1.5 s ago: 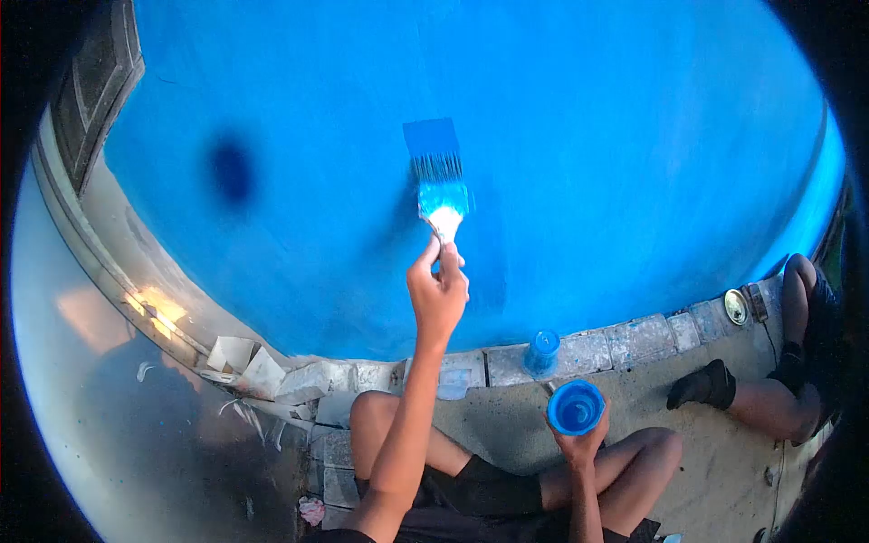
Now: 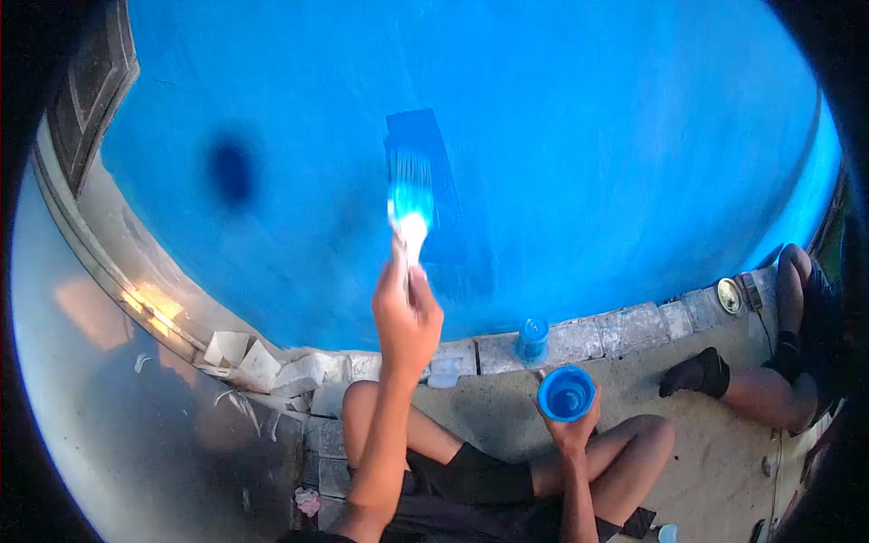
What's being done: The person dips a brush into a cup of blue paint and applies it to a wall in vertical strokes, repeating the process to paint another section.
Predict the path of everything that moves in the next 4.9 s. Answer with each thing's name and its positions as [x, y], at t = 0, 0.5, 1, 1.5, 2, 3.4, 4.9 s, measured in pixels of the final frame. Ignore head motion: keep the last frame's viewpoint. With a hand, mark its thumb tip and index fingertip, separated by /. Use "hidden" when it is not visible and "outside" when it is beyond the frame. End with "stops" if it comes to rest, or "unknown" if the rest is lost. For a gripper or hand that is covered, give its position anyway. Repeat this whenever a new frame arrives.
white-handled paintbrush: [411, 224] [452, 284] [442, 167] [452, 242] [473, 273] [465, 305] [426, 325]
left hand: [418, 267]/[403, 235] [452, 328]/[436, 292] [436, 217]/[420, 175] [446, 281]/[434, 249] [464, 313]/[456, 286] [455, 336]/[456, 324] [425, 358]/[414, 326]

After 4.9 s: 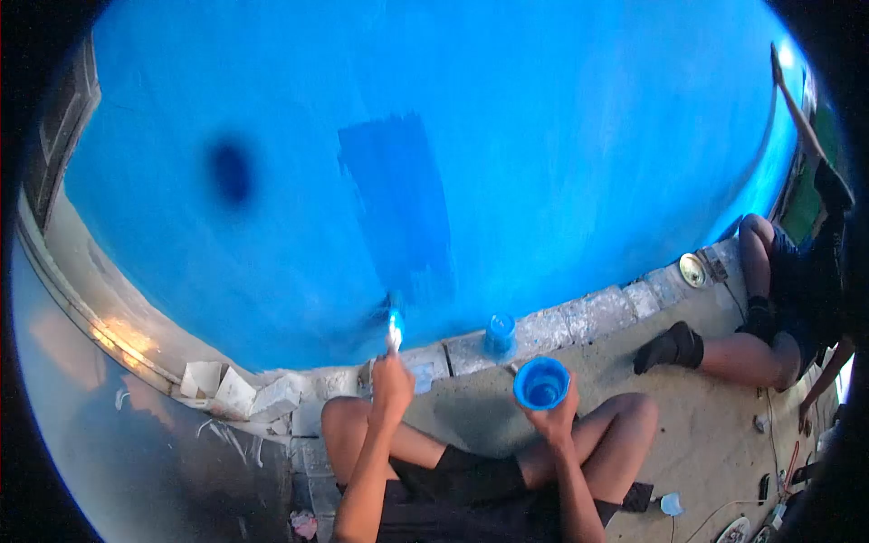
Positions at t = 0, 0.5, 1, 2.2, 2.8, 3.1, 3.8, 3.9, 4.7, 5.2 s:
white-handled paintbrush: [394, 333] [343, 224] [337, 231] [415, 324] [423, 298] [430, 338] [438, 341] [442, 328] [450, 305] [453, 334]
left hand: [396, 365]/[381, 335] [346, 268]/[331, 237] [332, 278]/[325, 245] [418, 363]/[403, 327] [427, 345]/[412, 310] [433, 373]/[419, 338] [440, 371]/[428, 340] [441, 360]/[429, 327] [452, 343]/[438, 311] [452, 361]/[445, 340]

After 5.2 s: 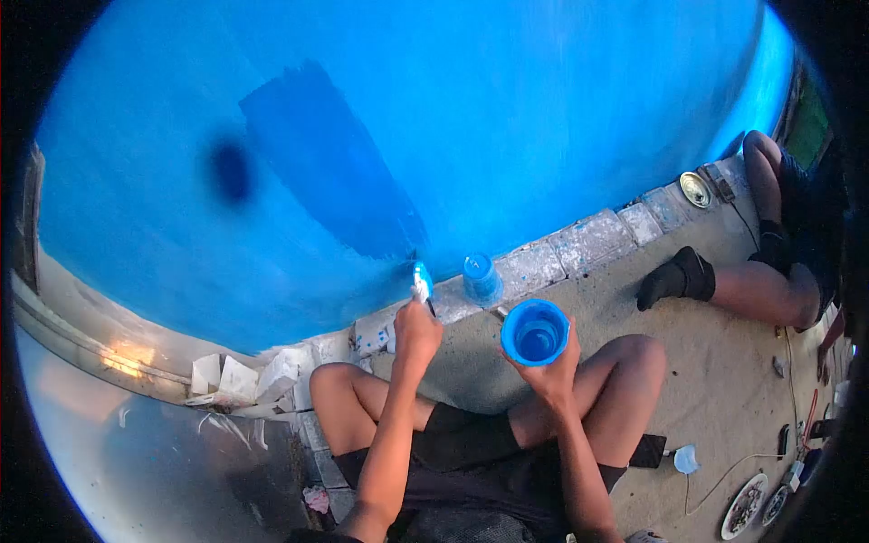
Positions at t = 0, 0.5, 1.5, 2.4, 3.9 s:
white-handled paintbrush: [421, 284] [410, 250] [407, 253] [408, 261] [379, 254]
left hand: [423, 314]/[414, 291] [418, 296]/[407, 268] [415, 303]/[396, 265] [419, 310]/[398, 272] [378, 280]/[377, 270]

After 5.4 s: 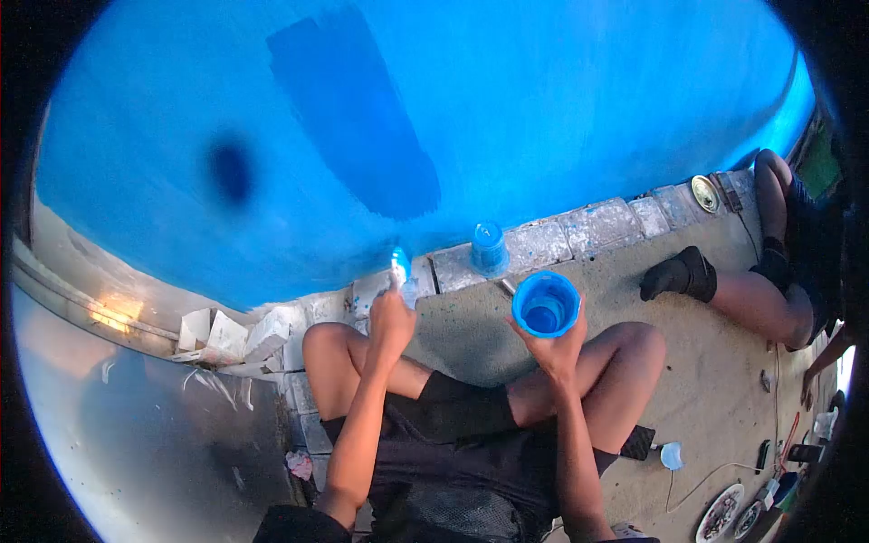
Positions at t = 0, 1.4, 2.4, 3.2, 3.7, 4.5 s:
white-handled paintbrush: [398, 271] [367, 248] [330, 205] [297, 199] [385, 258] [359, 222]
left hand: [395, 306]/[385, 269] [374, 286]/[357, 255] [343, 256]/[319, 211] [309, 247]/[289, 203] [394, 301]/[373, 263] [371, 267]/[349, 227]

